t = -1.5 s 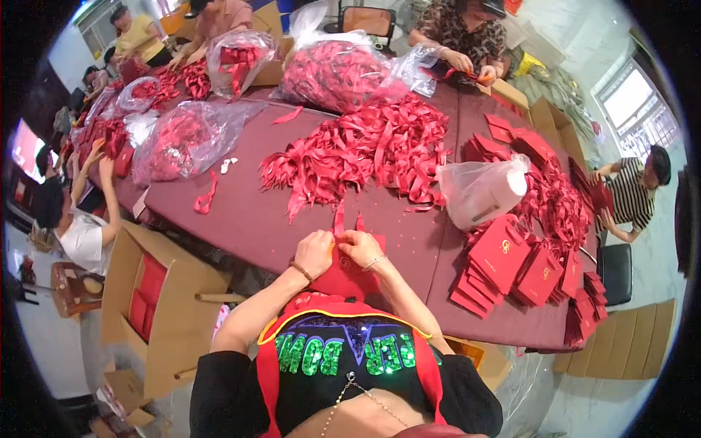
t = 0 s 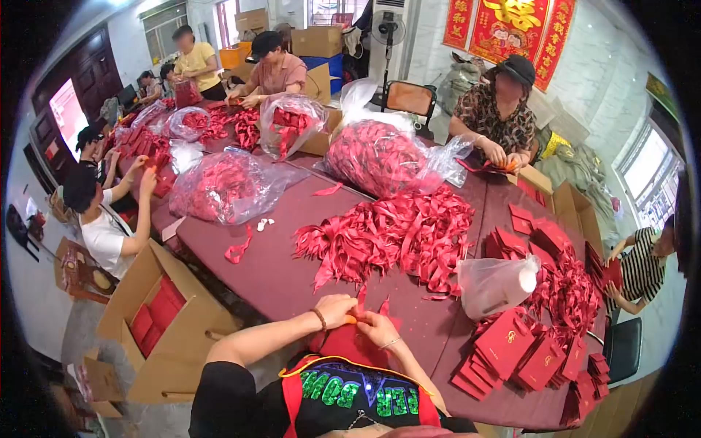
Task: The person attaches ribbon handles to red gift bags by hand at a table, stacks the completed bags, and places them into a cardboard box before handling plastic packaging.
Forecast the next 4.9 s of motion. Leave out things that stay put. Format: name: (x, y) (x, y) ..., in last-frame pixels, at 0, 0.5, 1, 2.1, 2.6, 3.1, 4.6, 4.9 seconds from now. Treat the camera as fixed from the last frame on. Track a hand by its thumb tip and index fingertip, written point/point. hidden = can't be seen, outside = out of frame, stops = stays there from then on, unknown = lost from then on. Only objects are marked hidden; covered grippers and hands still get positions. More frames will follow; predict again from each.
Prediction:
red gift bag with gold logo: (353, 342) (342, 343) (344, 344) (356, 342) (359, 342) (371, 339) (358, 339) (359, 342)
orange threading tool: (349, 319) (342, 315) (342, 318) (344, 325) (316, 353) (296, 342) (354, 318) (358, 330)
red satin ribbon: hidden hidden hidden hidden (355, 318) (346, 330) hidden hidden
left hand: (355, 320)/(352, 314) (346, 320)/(341, 320) (343, 326)/(343, 327) (349, 325)/(354, 313) (323, 357)/(329, 331) (305, 335)/(318, 323) (361, 317)/(361, 314) (361, 327)/(361, 323)
right hand: (360, 324)/(359, 317) (341, 328)/(350, 325) (342, 332)/(350, 328) (379, 344)/(385, 331) (386, 342)/(391, 335) (398, 334)/(401, 328) (376, 326)/(374, 324) (379, 326)/(374, 324)

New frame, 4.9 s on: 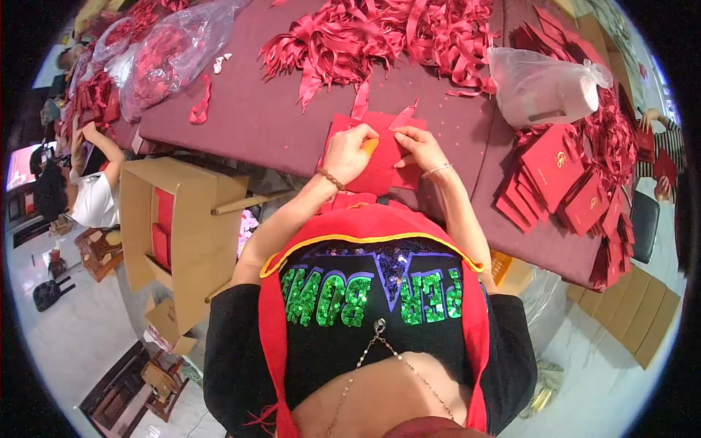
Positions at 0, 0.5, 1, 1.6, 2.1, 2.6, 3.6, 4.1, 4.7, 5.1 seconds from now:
red gift bag with gold logo: (375, 162) (380, 160) (371, 167) (373, 172) (372, 173) (351, 172) (351, 165) (359, 165) stops
orange threading tool: (369, 146) (378, 146) (385, 137) (384, 136) (372, 152) (359, 135) (338, 84) (349, 107) (363, 122) (360, 117)
red satin ribbon: hidden hidden hidden hidden hidden (336, 174) (349, 172) (349, 172) (356, 171) (357, 173)
left hand: (372, 140)/(372, 136) (378, 141)/(379, 138) (377, 138)/(382, 126) (379, 143)/(380, 135) (378, 148)/(380, 135) (371, 139)/(364, 140) (344, 83)/(349, 90) (360, 108)/(359, 116) (369, 118)/(374, 101) (363, 116)/(374, 114)
right hand: (397, 135)/(390, 133) (391, 144)/(391, 135) (389, 146)/(389, 140) (389, 145)/(389, 138) (387, 148)/(386, 139) (376, 155)/(375, 144) (381, 147)/(382, 139) (385, 150)/(387, 145) stops

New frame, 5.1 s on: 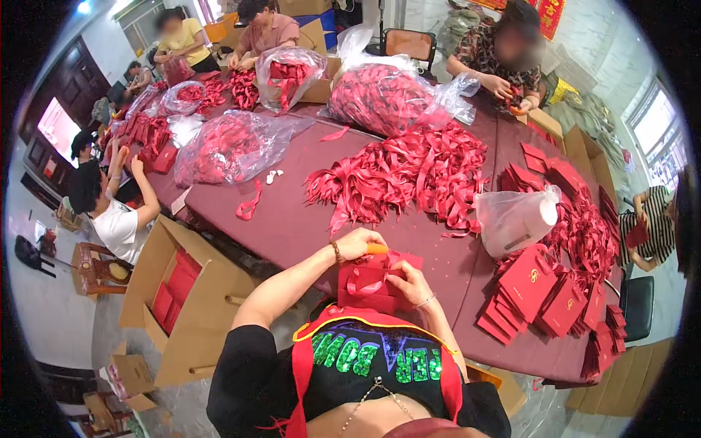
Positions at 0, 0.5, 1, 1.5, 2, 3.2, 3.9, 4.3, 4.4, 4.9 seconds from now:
red gift bag with gold logo: (372, 285) (364, 282) (381, 270) (407, 264) (444, 270) (531, 281) stops
red gift bag with gold logo: (410, 266) (410, 266) (410, 266) (410, 266) (410, 266) (410, 266) (376, 279) (392, 275) stops
orange threading tool: (376, 249) (369, 208) (353, 245) (378, 250) (379, 256) hidden (346, 244) (338, 186) (338, 177) (284, 106)
red satin ribbon: (369, 287) (372, 238) (398, 247) (423, 240) (462, 247) hidden hidden hidden hidden hidden
red satin ribbon: hidden hidden hidden hidden hidden hidden hidden hidden (350, 170) (307, 145)
left hand: (378, 248)/(386, 248) (378, 212)/(379, 213) (368, 237)/(375, 239) (385, 246)/(387, 244) (387, 253)/(389, 252) (363, 215)/(362, 214) (349, 242)/(346, 240) (344, 183)/(344, 174) (343, 171)/(345, 160) (294, 104)/(303, 91)
right hand: (389, 278)/(390, 272) (383, 283)/(386, 262) (403, 269)/(405, 253) (439, 265)/(424, 257) (471, 272)/(479, 258) (388, 258)/(391, 245) (377, 259)/(374, 241) (380, 258)/(378, 246) (381, 263)/(379, 252) (391, 263)/(397, 247)

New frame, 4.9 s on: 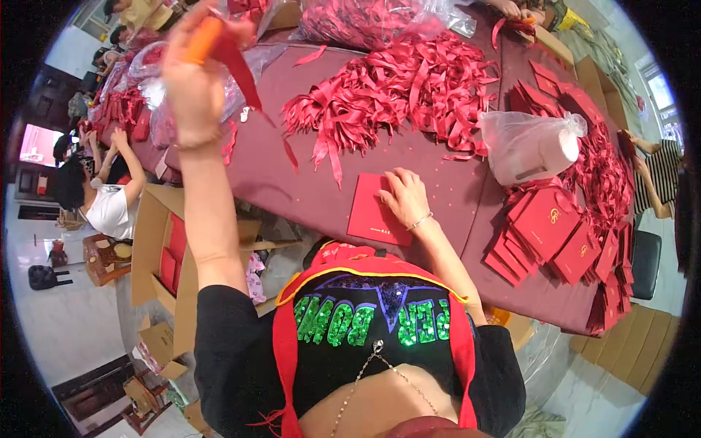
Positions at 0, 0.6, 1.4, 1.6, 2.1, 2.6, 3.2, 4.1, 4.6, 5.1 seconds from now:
red gift bag with gold logo: (380, 209) (379, 223) (383, 223) (383, 225) (384, 225) (383, 225) (383, 225) (381, 234) stops
orange threading tool: (203, 39) (352, 187) (354, 199) (363, 199) (374, 200) (372, 200) (373, 198) hidden hidden (372, 200)
red satin ribbon: (241, 74) (341, 207) hidden hidden hidden hidden hidden hidden hidden hidden
left hand: (213, 32)/(225, 14) (362, 186)/(368, 182) (359, 196)/(363, 192) (366, 195)/(369, 193) (376, 195)/(376, 193) (373, 195)/(375, 194) (374, 194)/(379, 186) (376, 202)/(379, 192) (375, 205)/(380, 194) (375, 199)/(376, 184)
right hand: (383, 194)/(389, 174) (375, 200)/(386, 184) (389, 193)/(381, 190) (389, 194)/(382, 191) (386, 200)/(379, 195) (386, 200)/(380, 193) (386, 200)/(381, 195) (383, 198)/(386, 195) (383, 198)/(384, 190) (385, 201)/(381, 191)

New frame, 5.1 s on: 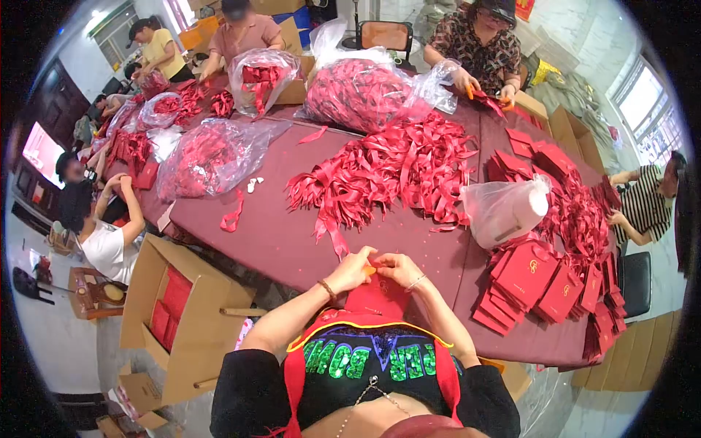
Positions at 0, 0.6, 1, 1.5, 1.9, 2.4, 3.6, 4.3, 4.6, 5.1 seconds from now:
orange threading tool: (370, 270) (364, 261) (361, 262) (360, 245) (364, 242) (357, 244) (350, 256) (387, 278) (395, 278) hidden
red satin ribbon: hidden (347, 275) (343, 273) (365, 263) (371, 260) (368, 258) (355, 263) stops
left hand: (373, 270)/(373, 256) (368, 264)/(365, 265) (363, 270)/(365, 272) (366, 244)/(367, 245) (364, 238)/(366, 239) (363, 241)/(364, 238) (355, 254)/(356, 248) (389, 274)/(389, 271) (392, 276)/(390, 274) (396, 279)/(393, 275)
right hand: (381, 271)/(377, 263) (370, 278)/(377, 269) (363, 280)/(372, 272) (367, 275)/(374, 267) (371, 277)/(375, 264) (389, 283)/(397, 274) (389, 278)/(395, 263) (402, 278)/(403, 276) stops

